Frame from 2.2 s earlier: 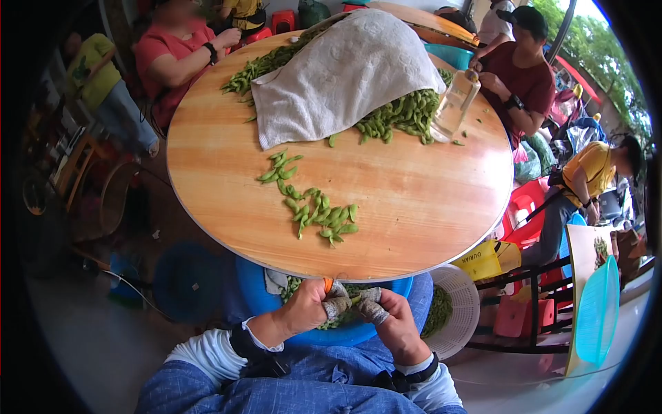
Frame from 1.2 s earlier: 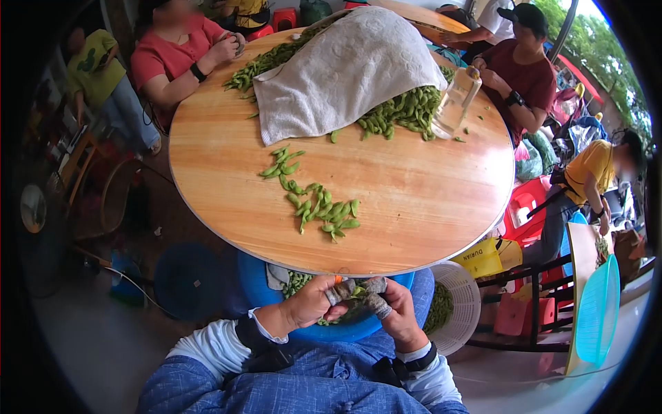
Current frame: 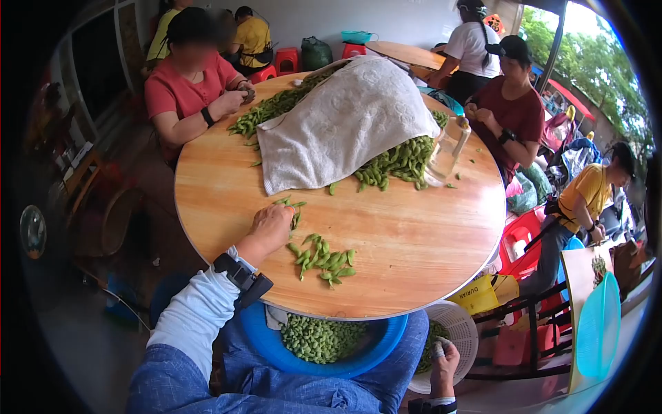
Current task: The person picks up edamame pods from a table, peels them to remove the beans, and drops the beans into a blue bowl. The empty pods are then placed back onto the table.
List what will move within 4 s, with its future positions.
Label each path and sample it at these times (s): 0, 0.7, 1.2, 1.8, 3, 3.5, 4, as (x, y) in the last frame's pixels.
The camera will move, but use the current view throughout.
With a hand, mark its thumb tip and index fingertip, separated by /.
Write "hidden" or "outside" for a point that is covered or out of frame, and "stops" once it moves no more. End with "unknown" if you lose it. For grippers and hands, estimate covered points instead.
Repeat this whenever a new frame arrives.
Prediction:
green edamame pod: (295, 218) (351, 320) (350, 331) (354, 320) (357, 323) (358, 327) (346, 340)
left hand: (285, 221)/(288, 218) (345, 330)/(344, 319) (347, 344)/(355, 345) (348, 331)/(349, 329) (335, 343)/(345, 321) (347, 334)/(354, 318) (335, 338)/(338, 340)
right hand: (434, 345)/(437, 340) (359, 321)/(351, 309) (362, 339)/(352, 327) (361, 332)/(355, 324) (361, 334)/(356, 324) (362, 337)/(357, 326) (351, 348)/(350, 342)

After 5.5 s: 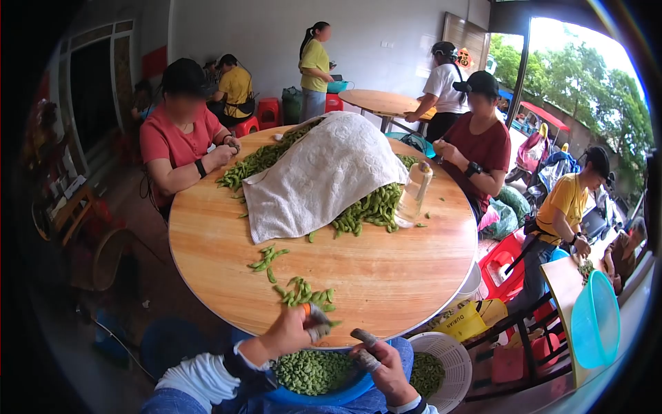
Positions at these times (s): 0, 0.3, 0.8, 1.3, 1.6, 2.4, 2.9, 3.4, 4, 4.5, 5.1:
green edamame pod: (332, 323) (334, 357) (337, 365) (337, 358) (338, 354) (337, 354) (331, 359) (331, 367) (327, 371) (326, 369) (421, 359)
left hand: (328, 330)/(325, 324) (328, 363)/(332, 352) (326, 363)/(339, 373) (331, 364)/(338, 359) (331, 360)/(337, 358) (331, 365)/(333, 349) (327, 358)/(330, 354) (322, 372)/(323, 363) (322, 370)/(327, 366) (319, 369)/(325, 364) (299, 374)/(303, 370)
right hand: (359, 352)/(355, 341) (341, 363)/(333, 351) (348, 370)/(339, 360) (347, 361)/(341, 355) (346, 359)/(341, 351) (346, 356)/(340, 346) (339, 368)/(338, 363) (335, 372)/(335, 369) (335, 376)/(332, 370) (331, 373)/(332, 369) (421, 357)/(420, 352)

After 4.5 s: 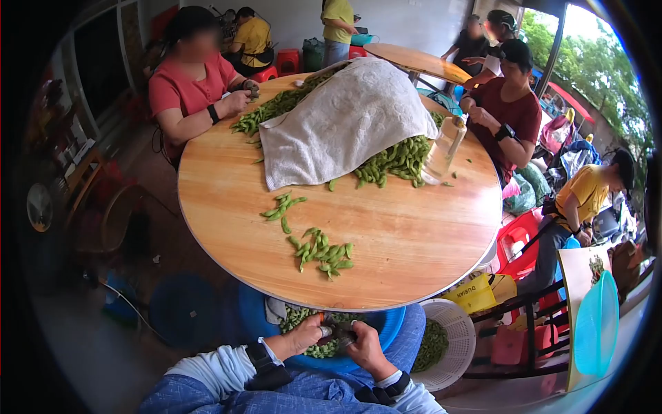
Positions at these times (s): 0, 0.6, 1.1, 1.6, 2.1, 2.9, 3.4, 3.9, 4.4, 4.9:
green edamame pod: (337, 333) (435, 330) hidden hidden hidden hidden hidden hidden hidden hidden
green edamame pod: (349, 250) (349, 250) (355, 257) (361, 264) (361, 306) (354, 314) (357, 318) (346, 327) (452, 340) hidden
green edamame pod: (344, 265) (344, 265) (344, 265) (344, 265) (344, 265) (344, 265) (344, 265) (344, 265) (344, 265) (360, 248)
left hand: (330, 332)/(337, 327) (308, 336)/(312, 332) (355, 248)/(354, 243) (361, 262)/(358, 260) (353, 308)/(354, 302) (348, 317)/(350, 307) (340, 322)/(346, 314) (341, 330)/(345, 327) (338, 307)/(345, 298) (359, 252)/(364, 243)
right hand: (342, 338)/(344, 334) (435, 327)/(435, 322) (429, 339)/(429, 334) (384, 315)/(383, 301) (367, 314)/(361, 306) (354, 319)/(348, 311) (361, 324)/(358, 312) (351, 336)/(349, 327) (452, 341)/(453, 333) (404, 327)/(407, 311)

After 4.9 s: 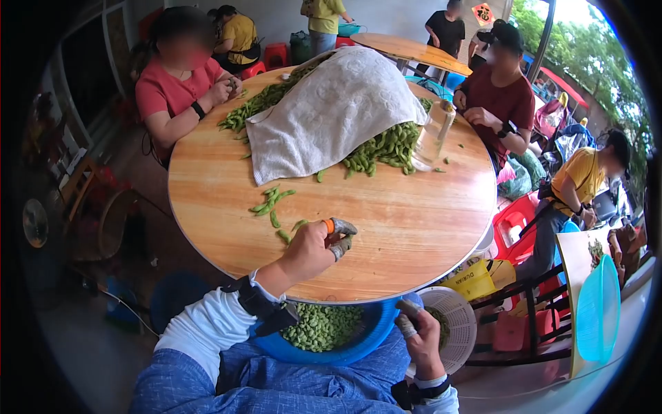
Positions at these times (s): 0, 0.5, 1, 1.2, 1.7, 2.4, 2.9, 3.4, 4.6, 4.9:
green edamame pod: (349, 239) (354, 301) (356, 301) (356, 303) (353, 304) (351, 311) (348, 317) (343, 324) hidden hidden
green edamame pod: hidden hidden hidden hidden hidden hidden hidden hidden (310, 223) (301, 201)
left hand: (348, 243)/(352, 234) (341, 300)/(344, 299) (349, 306)/(359, 306) (347, 311)/(355, 310) (346, 317)/(350, 315) (342, 325)/(347, 302) (336, 317)/(344, 312) (333, 323)/(343, 314) (311, 226)/(311, 220) (298, 203)/(300, 196)
right hand: (399, 319)/(402, 302) (375, 320)/(363, 292) (362, 313)/(356, 307) (364, 311)/(357, 306) (357, 311)/(353, 304) (357, 319)/(353, 305) (350, 326)/(349, 317) (350, 330)/(350, 323) (406, 320)/(408, 312) (383, 312)/(384, 302)

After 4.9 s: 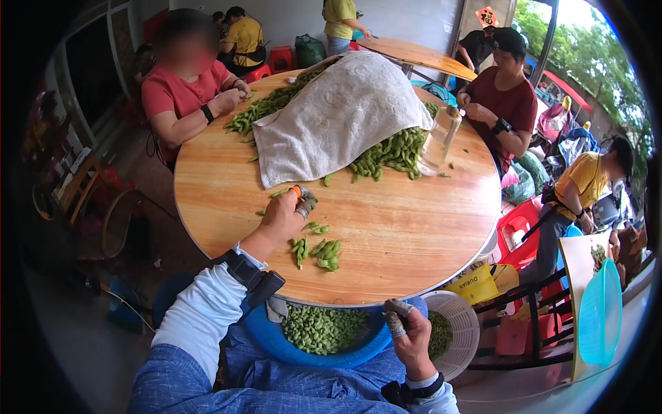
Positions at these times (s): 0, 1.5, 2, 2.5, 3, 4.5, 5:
green edamame pod: (309, 205) (357, 310) (351, 311) (341, 323) (342, 332) hidden hidden
green edamame pod: hidden (291, 238) (291, 238) (291, 238) (291, 238) (318, 267) (347, 304)
left hand: (306, 206)/(308, 200) (334, 323)/(337, 315) (343, 312)/(346, 304) (337, 321)/(342, 320) (336, 327)/(341, 325) (313, 265)/(316, 269) (342, 307)/(341, 314)
right hand: (390, 316)/(390, 305) (362, 314)/(355, 310) (356, 316)/(352, 307) (351, 337)/(349, 328) (350, 340)/(350, 336) (370, 317)/(366, 302) (352, 313)/(346, 305)

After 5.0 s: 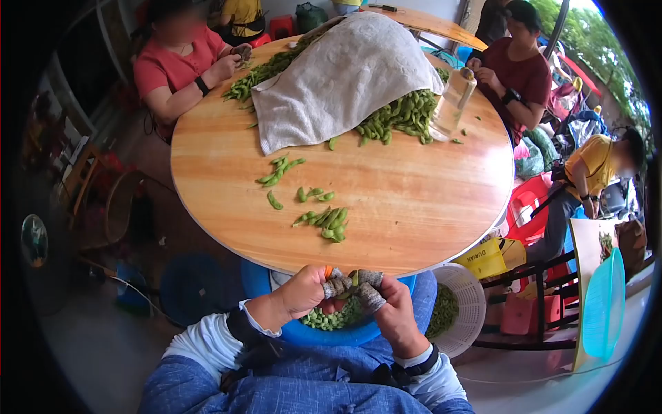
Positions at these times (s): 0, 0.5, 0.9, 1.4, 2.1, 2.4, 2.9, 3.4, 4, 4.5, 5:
green edamame pod: (354, 279) (352, 289) (356, 288) (351, 291) (346, 299) (344, 305) (460, 313) hidden hidden hidden hidden
green edamame pod: (326, 197) (326, 197) (326, 197) (326, 197) (326, 197) (326, 197) (326, 197) (319, 221) (358, 283) (354, 284) (353, 293)
left hand: (349, 283)/(348, 291) (350, 291)/(341, 301) (346, 299)/(344, 296) (343, 289)/(353, 282) (342, 297)/(348, 301) (334, 306)/(343, 300) (310, 202)/(306, 193) (314, 222)/(319, 219) (353, 283)/(353, 273) (350, 298)/(354, 281) (352, 304)/(360, 289)
right hand: (360, 290)/(353, 281) (359, 296)/(353, 288) (362, 295)/(356, 286) (358, 300)/(351, 287) (351, 306)/(350, 298) (353, 312)/(349, 303) (459, 308)/(460, 304) (379, 290)/(376, 277) (364, 295)/(357, 286) (360, 292)/(354, 282) (360, 304)/(352, 290)

